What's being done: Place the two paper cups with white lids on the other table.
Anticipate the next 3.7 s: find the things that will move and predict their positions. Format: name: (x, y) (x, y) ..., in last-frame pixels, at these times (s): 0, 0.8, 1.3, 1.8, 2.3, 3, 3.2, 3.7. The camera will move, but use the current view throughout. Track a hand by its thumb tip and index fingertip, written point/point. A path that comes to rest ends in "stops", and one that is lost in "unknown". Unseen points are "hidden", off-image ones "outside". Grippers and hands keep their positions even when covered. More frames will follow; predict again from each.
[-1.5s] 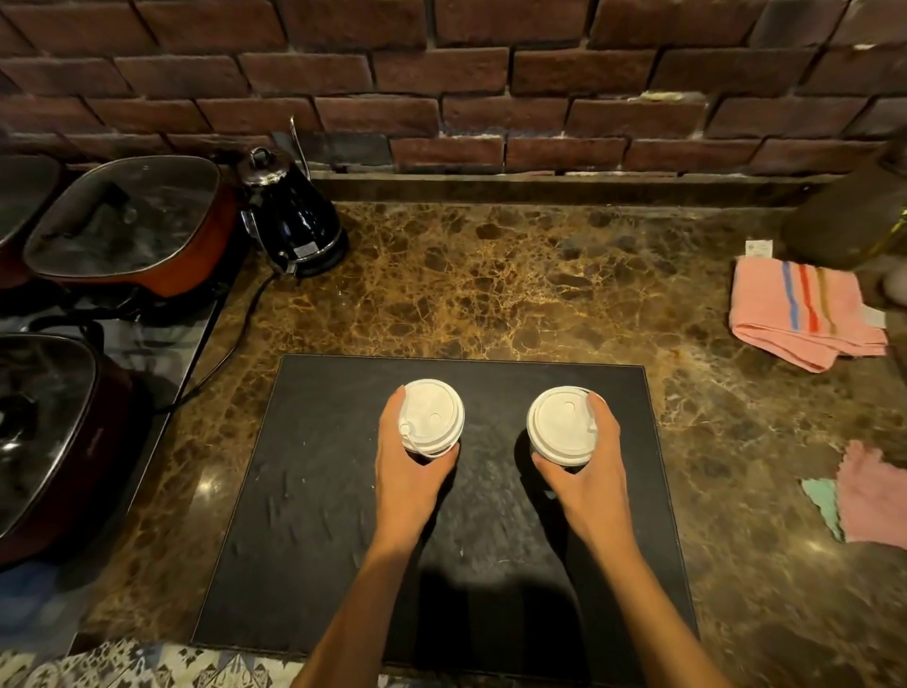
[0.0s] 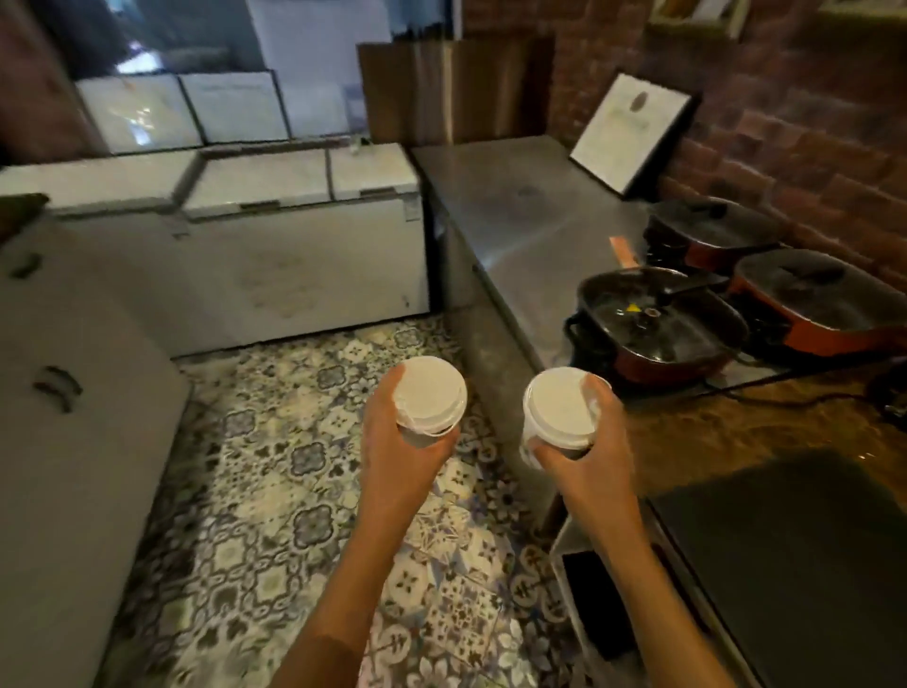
paper cup with white lid: (429, 400) outside hidden hidden hidden hidden hidden hidden
paper cup with white lid: (561, 413) outside outside hidden hidden hidden hidden hidden
left hand: (457, 429)/(400, 363) outside unknown
right hand: (529, 443)/(581, 379) outside outside unknown

